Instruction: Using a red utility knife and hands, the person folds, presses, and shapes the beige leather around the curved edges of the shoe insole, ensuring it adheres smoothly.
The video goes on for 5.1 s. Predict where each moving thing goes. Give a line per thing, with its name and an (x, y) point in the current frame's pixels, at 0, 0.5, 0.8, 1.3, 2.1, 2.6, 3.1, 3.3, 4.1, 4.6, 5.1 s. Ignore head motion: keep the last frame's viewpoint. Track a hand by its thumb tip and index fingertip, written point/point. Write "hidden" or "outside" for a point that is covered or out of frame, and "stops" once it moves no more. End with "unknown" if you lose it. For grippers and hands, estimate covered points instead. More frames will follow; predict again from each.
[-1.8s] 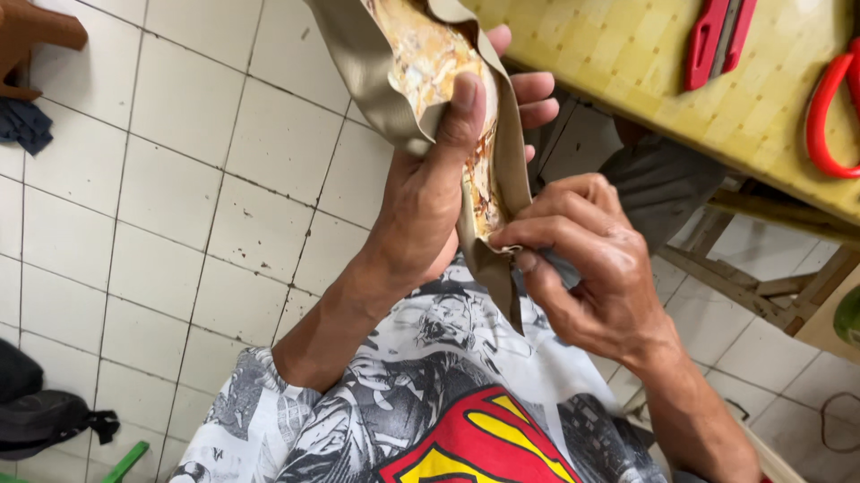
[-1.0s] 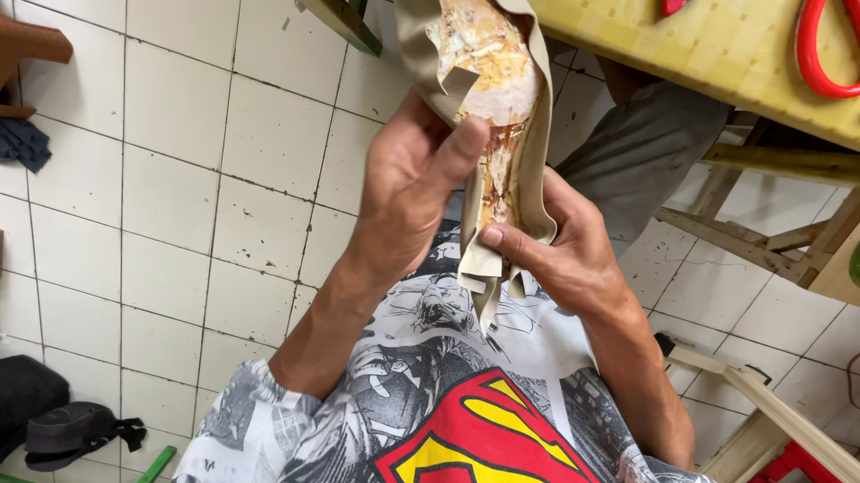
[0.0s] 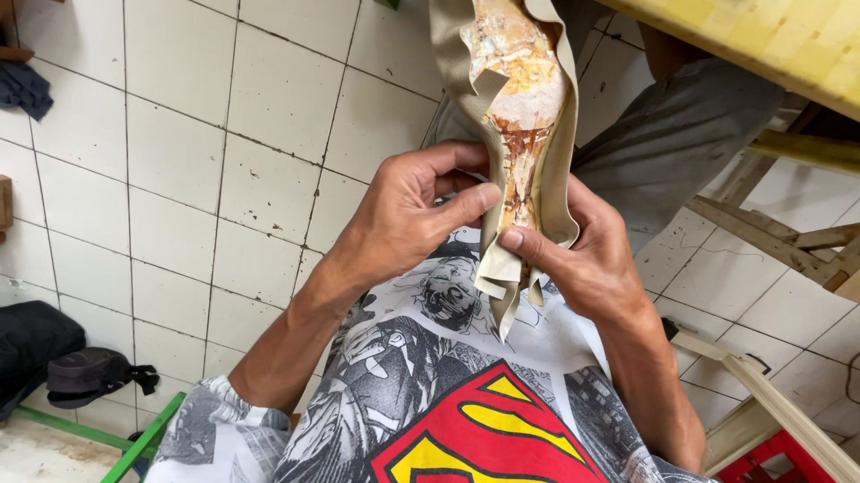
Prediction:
shoe insole wrapped in beige leather: (521, 121) (517, 132) (501, 134) (492, 154) (484, 197) (476, 186) (492, 189) (491, 187) (496, 187) stops
left hand: (495, 199)/(511, 174) (507, 215)/(498, 179) (489, 172)/(490, 165) (411, 135)/(453, 113) (426, 134)/(502, 117) (437, 130)/(526, 150) (460, 138)/(502, 134) (460, 143)/(539, 161) (465, 152)/(530, 151) (472, 152)/(552, 147) (469, 150)/(540, 144)
right hand: (505, 241)/(510, 198) (499, 236)/(508, 207) (488, 246)/(497, 217) (481, 264)/(490, 234) (500, 233)/(520, 198) (477, 189)/(485, 190) (493, 190)/(502, 197) (490, 199)/(506, 198) (505, 193)/(514, 204) (506, 193)/(517, 190) (505, 191)/(512, 192)

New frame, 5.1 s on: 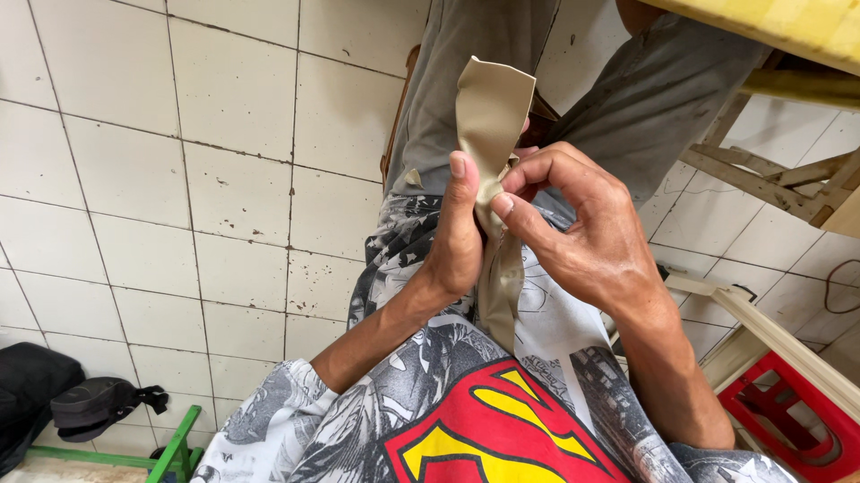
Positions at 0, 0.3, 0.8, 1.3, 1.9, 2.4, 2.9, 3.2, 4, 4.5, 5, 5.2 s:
shoe insole wrapped in beige leather: (492, 199) (491, 197) (488, 207) (502, 235) (489, 152) outside outside outside outside outside outside outside
left hand: (454, 163)/(528, 141) (456, 166)/(533, 130) (428, 132)/(539, 117) (453, 133)/(572, 142) (362, 4)/outside outside outside outside outside outside outside outside
right hand: (500, 205)/(507, 204) (499, 203)/(510, 210) (524, 231)/(477, 233) (576, 210)/(582, 199) outside unknown

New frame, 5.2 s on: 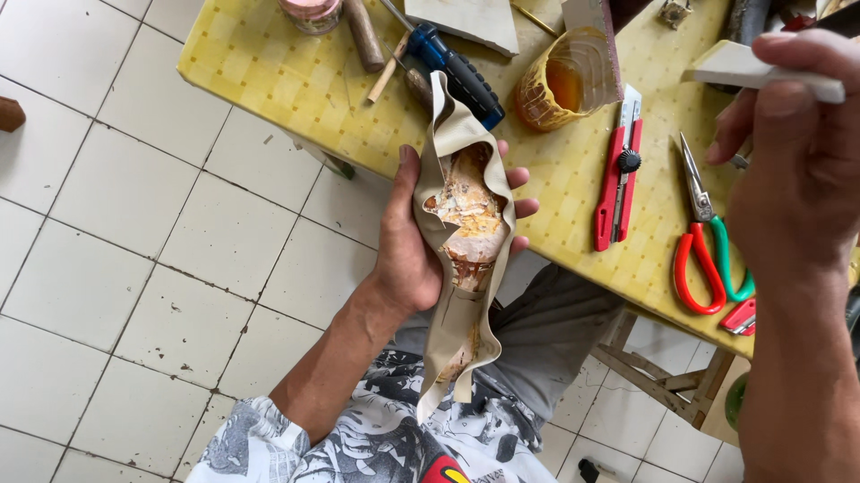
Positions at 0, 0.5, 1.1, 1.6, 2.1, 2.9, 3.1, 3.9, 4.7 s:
shoe insole wrapped in beige leather: (470, 248) (463, 258) (462, 257) (465, 259) (454, 267) (471, 295) (465, 300) (464, 314) (456, 318)
white tapered glue spreader: (752, 71) (615, 63) (600, 72) (566, 79) (624, 107) (462, 248) (461, 252) (479, 257) (438, 265)
left hand: (410, 156)/(508, 154) (398, 166)/(500, 162) (398, 168)/(499, 164) (403, 168)/(504, 169) (400, 173)/(494, 185) (434, 189)/(520, 214) (432, 192)/(515, 221) (424, 216)/(507, 236) (421, 215)/(507, 237)
right hand: (789, 83)/(764, 64) (625, 62)/(618, 53) (620, 84)/(602, 69) (577, 70)/(572, 66) (669, 94)/(637, 90) (505, 264)/(482, 250) (497, 279)/(467, 264) (536, 294)/(488, 268) (488, 301)/(449, 280)

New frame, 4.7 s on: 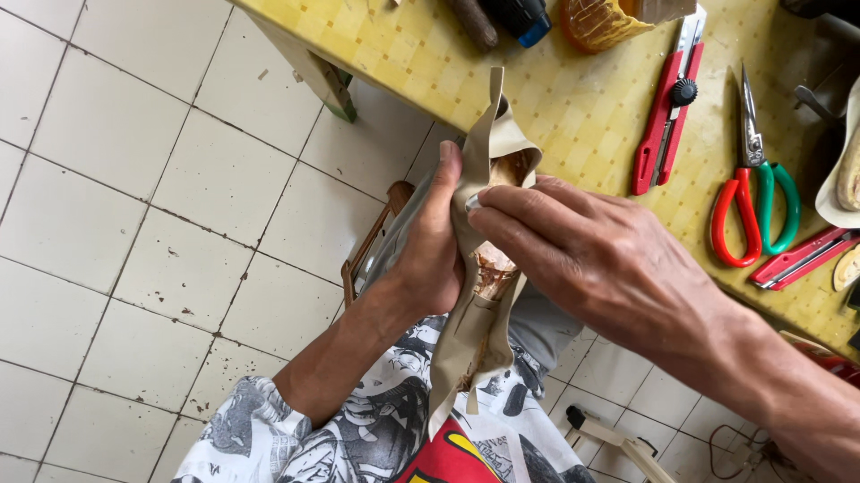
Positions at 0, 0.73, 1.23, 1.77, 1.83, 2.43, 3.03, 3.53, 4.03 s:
shoe insole wrapped in beige leather: (486, 263) (495, 254) (491, 247) (467, 303) (475, 300) (469, 299) (488, 282) stops
white tapered glue spreader: (474, 203) (488, 216) (596, 254) outside outside outside (579, 238) (478, 240) (552, 249)
left hand: (453, 147)/(548, 176) (443, 142)/(551, 163) (443, 149)/(550, 169) (445, 206)/(526, 237) (452, 203)/(536, 237) (451, 205)/(531, 229) (467, 172)/(565, 211) (480, 177)/(550, 231) (450, 179)/(539, 204)
right hand: (528, 245)/(487, 219) (506, 233)/(501, 203) (665, 275)/(657, 224) outside outside outside (603, 254)/(601, 217) (517, 275)/(501, 256) (573, 263)/(572, 239)

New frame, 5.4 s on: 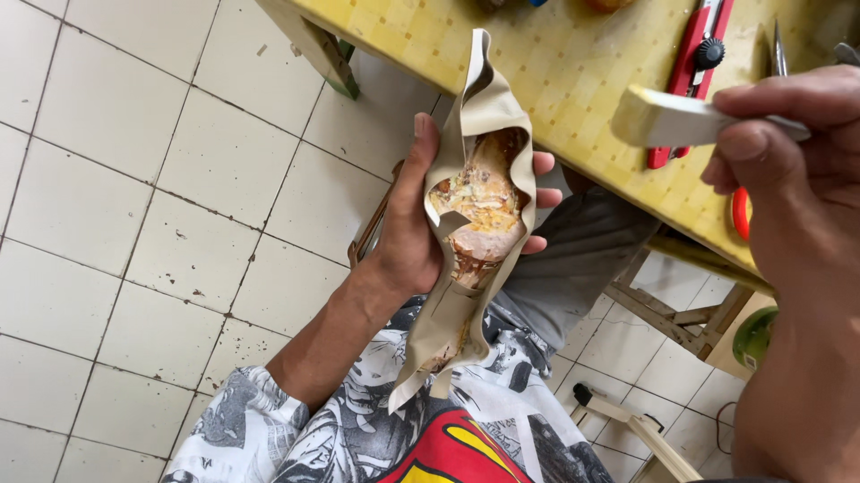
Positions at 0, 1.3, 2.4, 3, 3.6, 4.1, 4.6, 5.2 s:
shoe insole wrapped in beige leather: (478, 239) (505, 141) (506, 165) (438, 262) (420, 255) (410, 278) (532, 212) (552, 207)
white tapered glue spreader: (692, 122) outside outside outside outside outside hidden hidden
red utility knife with black knob: (696, 64) (696, 64) (696, 64) (696, 64) (721, 58) (784, 99) outside (727, 133)
left hand: (423, 128)/(532, 144) (418, 20)/(527, 9) (433, 33)/(572, 27) (377, 213)/(453, 202) (399, 204)/(450, 273) (414, 306)/(425, 277) (538, 243)/(559, 221) (552, 234)/(572, 212)
right hand: (746, 135)/(736, 102) outside outside (762, 22)/outside (643, 118)/(739, 59) (750, 155)/(821, 79) (829, 307)/outside (646, 173)/(747, 86)

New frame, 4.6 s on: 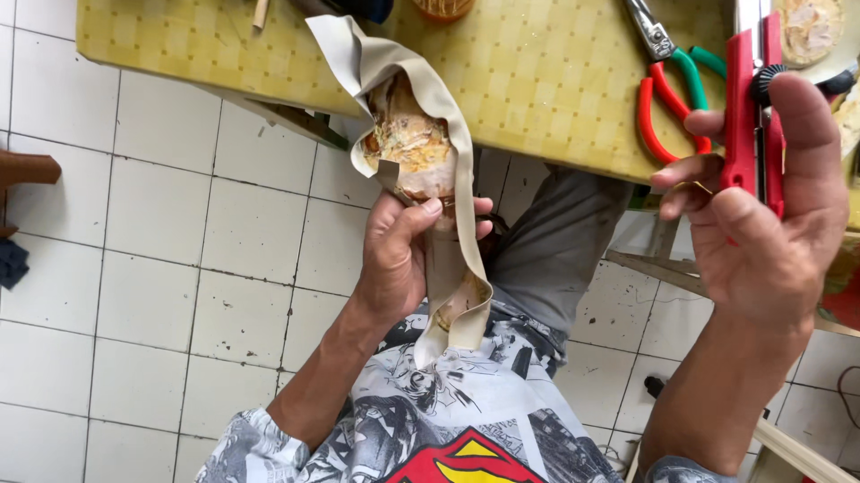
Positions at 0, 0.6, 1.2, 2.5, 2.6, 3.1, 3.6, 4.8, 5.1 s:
shoe insole wrapped in beige leather: (427, 188) (433, 177) (440, 281) (493, 314) (480, 322) (456, 325) (444, 336) (441, 345) (440, 346)
red utility knife with black knob: (755, 114) (593, 66) hidden hidden hidden hidden hidden hidden hidden
left hand: (437, 213)/(461, 190) (433, 200)/(458, 177) (429, 301)/(464, 289) (480, 336)/(473, 335) (478, 334)/(471, 334) (443, 337)/(441, 334) (434, 345)/(433, 350) (437, 350)/(437, 349) (432, 355)/(436, 350)
right hand: (724, 197)/(787, 89) (544, 127)/(590, 18) (520, 243)/(494, 208) (499, 302)/(498, 271) (485, 325)/(483, 295) (472, 338)/(476, 331) (460, 337)/(466, 336) (454, 350)/(456, 337) (453, 350)/(451, 346)

